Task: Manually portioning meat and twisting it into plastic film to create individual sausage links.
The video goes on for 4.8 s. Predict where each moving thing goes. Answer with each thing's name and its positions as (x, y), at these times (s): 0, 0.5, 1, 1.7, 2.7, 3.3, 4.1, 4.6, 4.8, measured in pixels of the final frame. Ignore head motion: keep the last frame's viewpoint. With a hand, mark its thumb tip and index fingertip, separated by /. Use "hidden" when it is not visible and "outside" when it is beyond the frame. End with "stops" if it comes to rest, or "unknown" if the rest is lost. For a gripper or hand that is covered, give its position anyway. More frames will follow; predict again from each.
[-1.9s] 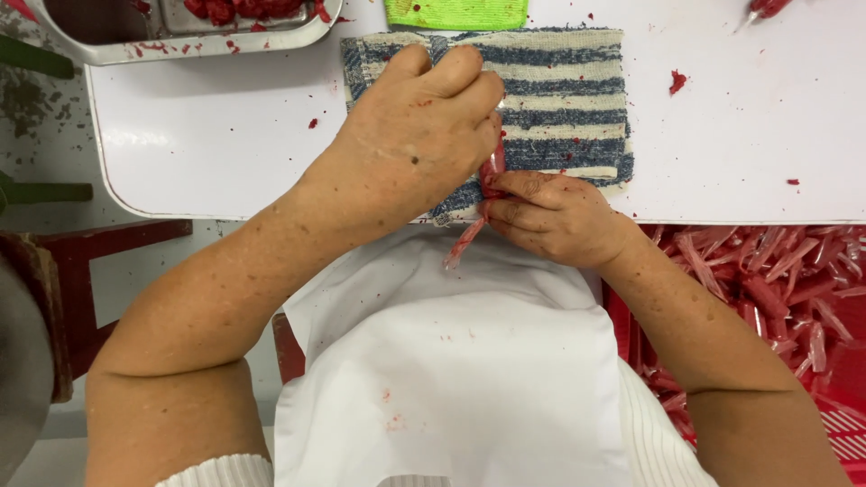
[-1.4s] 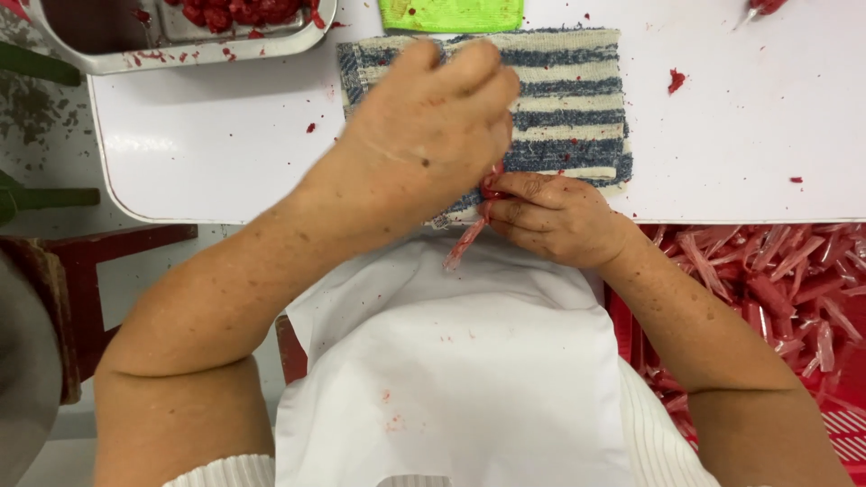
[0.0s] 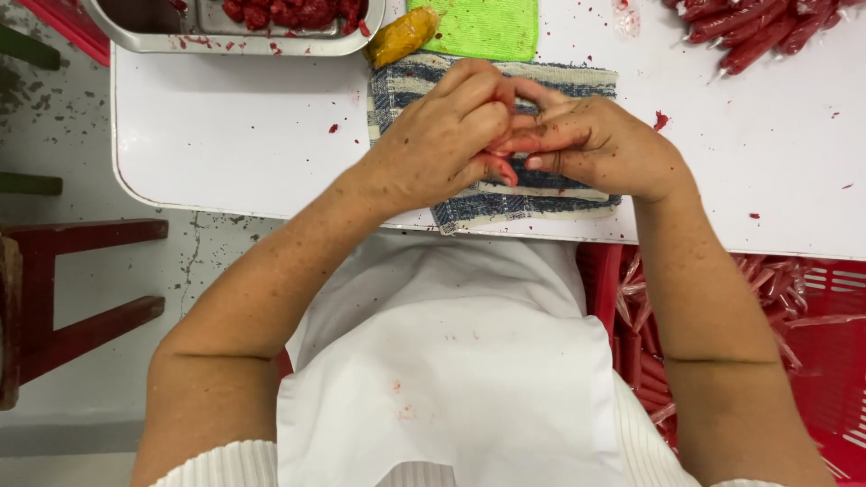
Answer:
red sausage in plastic film: (502, 138) (507, 133) (525, 159) (713, 281) hidden hidden hidden hidden hidden
pile of film-wrapped sausages: (751, 24) (751, 24) (751, 24) (751, 24) outside outside outside outside (736, 22)
left hand: (526, 175)/(484, 139) (505, 125)/(498, 109) (531, 139)/(555, 117) (585, 178)/(620, 137) (635, 20)/outside (478, 150)/(500, 125) (465, 129)/(481, 111) (472, 129)/(483, 121) (473, 131)/(482, 125)
right hand: (526, 165)/(497, 141) (503, 131)/(552, 84) (517, 129)/(493, 121) (711, 270)/(692, 283) outside outside outside (818, 72)/(838, 7) outside

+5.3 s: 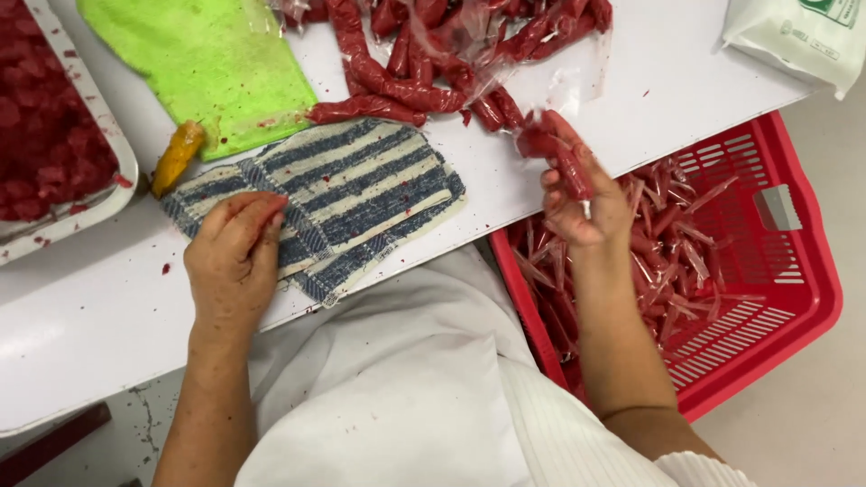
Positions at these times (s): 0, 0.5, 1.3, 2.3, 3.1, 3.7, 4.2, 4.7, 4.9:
red sausage in plastic film: (562, 160) (358, 163) (333, 248) (259, 319) outside (175, 253) (264, 251) (289, 276) (291, 242)
left hand: (282, 209)/(285, 199) (362, 188)/(354, 154) (342, 259)/(337, 265) (270, 352)/(259, 334) outside/(71, 482) (131, 315)/(49, 222) (215, 236)/(228, 254) (230, 282)/(298, 293) (300, 317)/(307, 329)
right hand: (574, 146)/(554, 110) (360, 220)/(423, 107) (349, 247)/(315, 161) (278, 245)/(310, 256) unknown

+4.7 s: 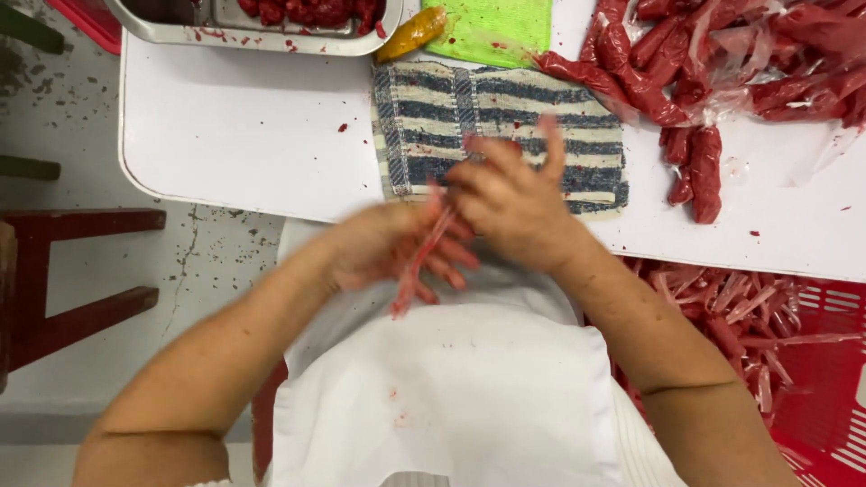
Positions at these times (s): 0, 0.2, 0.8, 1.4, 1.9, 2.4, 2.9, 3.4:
red sausage in plastic film: (460, 196) (477, 167) (486, 119) (497, 195) (502, 175) (497, 216) hidden hidden
red sausage in plastic film: (705, 174) (705, 174) (705, 174) (705, 174) (705, 174) (705, 174) (705, 174) (680, 226)
left hand: (418, 174)/(460, 216) (442, 237)/(442, 251) (513, 169)/(515, 191) (513, 242)/(506, 178) (502, 227)/(498, 191) (520, 219)/(531, 216) (668, 162)/(712, 156) (702, 183)/(704, 189)
right hand: (457, 195)/(462, 194) (461, 231)/(450, 225) (518, 143)/(517, 143) (519, 206)/(500, 205) (504, 174)/(519, 149) (505, 208)/(486, 182) (695, 323)/(701, 295) (782, 238)/(704, 184)

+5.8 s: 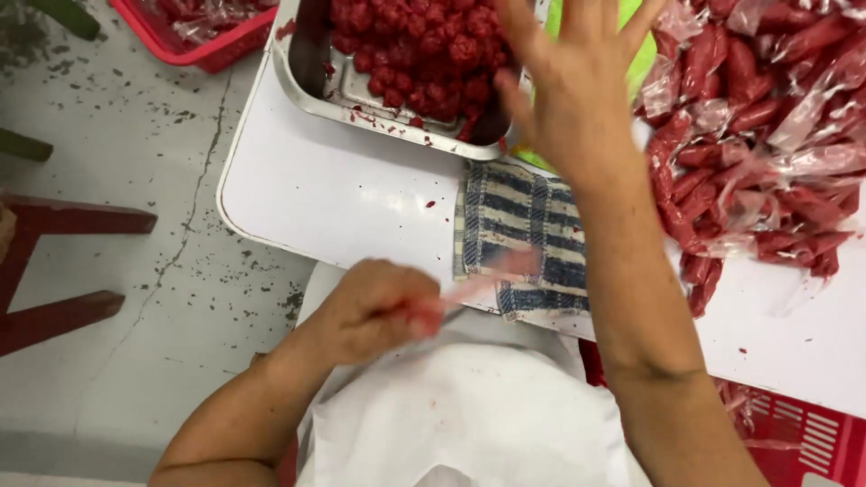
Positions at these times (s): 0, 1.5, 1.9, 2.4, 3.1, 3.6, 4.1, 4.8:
red sausage in plastic film: (417, 314) (563, 265) (574, 271) (546, 294) (574, 305) (595, 301) (598, 282) (632, 330)
left hand: (433, 325)/(436, 331) (531, 314)/(522, 300) (550, 325)/(551, 331) (605, 318)/(604, 326) (596, 356)/(588, 296) (622, 314)/(617, 287) (656, 297)/(655, 291) (701, 315)/(680, 313)
right hand: (518, 62)/outside (533, 307)/(528, 290) (574, 318)/(561, 313) (619, 291)/(619, 291) (608, 314)/(589, 317) (632, 285)/(628, 276) (621, 285)/(621, 254) (660, 347)/(646, 343)

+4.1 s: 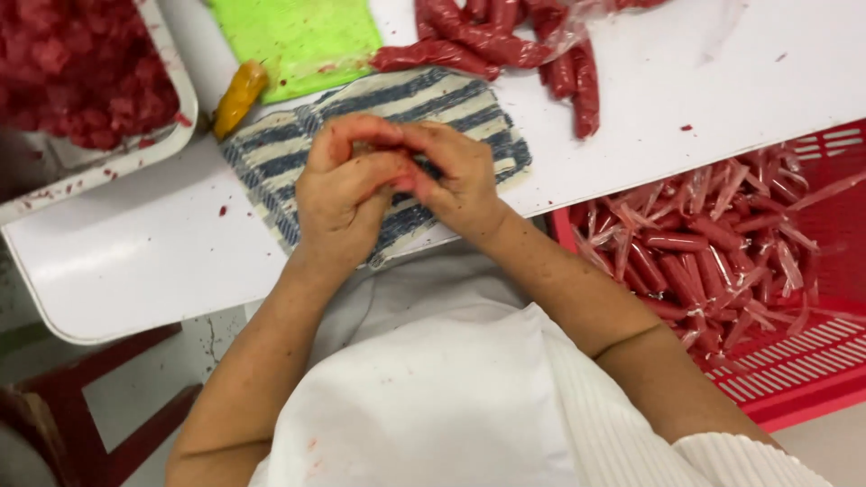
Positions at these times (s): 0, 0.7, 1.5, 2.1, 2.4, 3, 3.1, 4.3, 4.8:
red sausage in plastic film: (409, 176) (479, 202) hidden hidden hidden hidden hidden hidden hidden
red sausage in plastic film: (494, 45) (494, 45) (408, 180) (366, 202) (352, 250) (291, 327) (179, 419) (353, 194) (360, 186)
left hand: (406, 174)/(415, 163) (475, 157)/(472, 164) (395, 122)/(437, 118) (367, 219)/(341, 240) (325, 291)/(303, 304) (210, 374)/(209, 377) (159, 434)/(169, 422) (259, 190)/(276, 196) (304, 245)/(343, 256)
right hand: (395, 175)/(391, 136) (478, 214)/(469, 216) (516, 18)/(477, 54) (349, 187)/(360, 182) (341, 197)/(372, 206) (429, 140)/(410, 125) outside (339, 182)/(364, 204) (334, 236)/(332, 228)

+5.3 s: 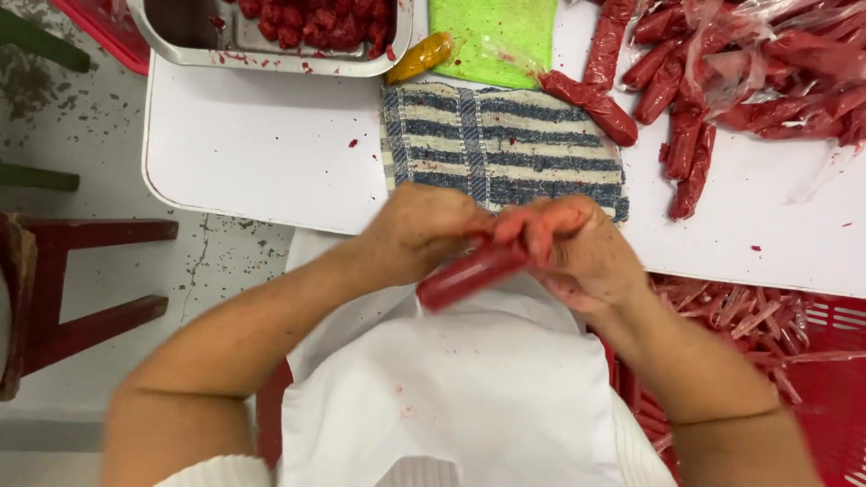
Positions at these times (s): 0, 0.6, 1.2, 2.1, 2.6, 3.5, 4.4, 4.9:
red sausage in plastic film: (474, 272) (485, 159) (508, 204) (543, 268) hidden hidden hidden hidden
red sausage in plastic film: (591, 104) (591, 104) (591, 104) (591, 104) (618, 110) (524, 183) (394, 230) (252, 289)
left hand: (485, 230)/(491, 233) (496, 184)/(484, 210) (518, 222)/(498, 189) (569, 220)/(558, 215) (616, 134)/(613, 101) (533, 207)/(525, 183) (385, 276)/(402, 233) (247, 289)/(266, 287)
right hand: (535, 255)/(536, 254) (521, 202)/(512, 197) (517, 213)/(500, 196) (539, 251)/(525, 257) (610, 337)/(589, 306) (623, 142)/(609, 132) (442, 185)/(471, 208) outside

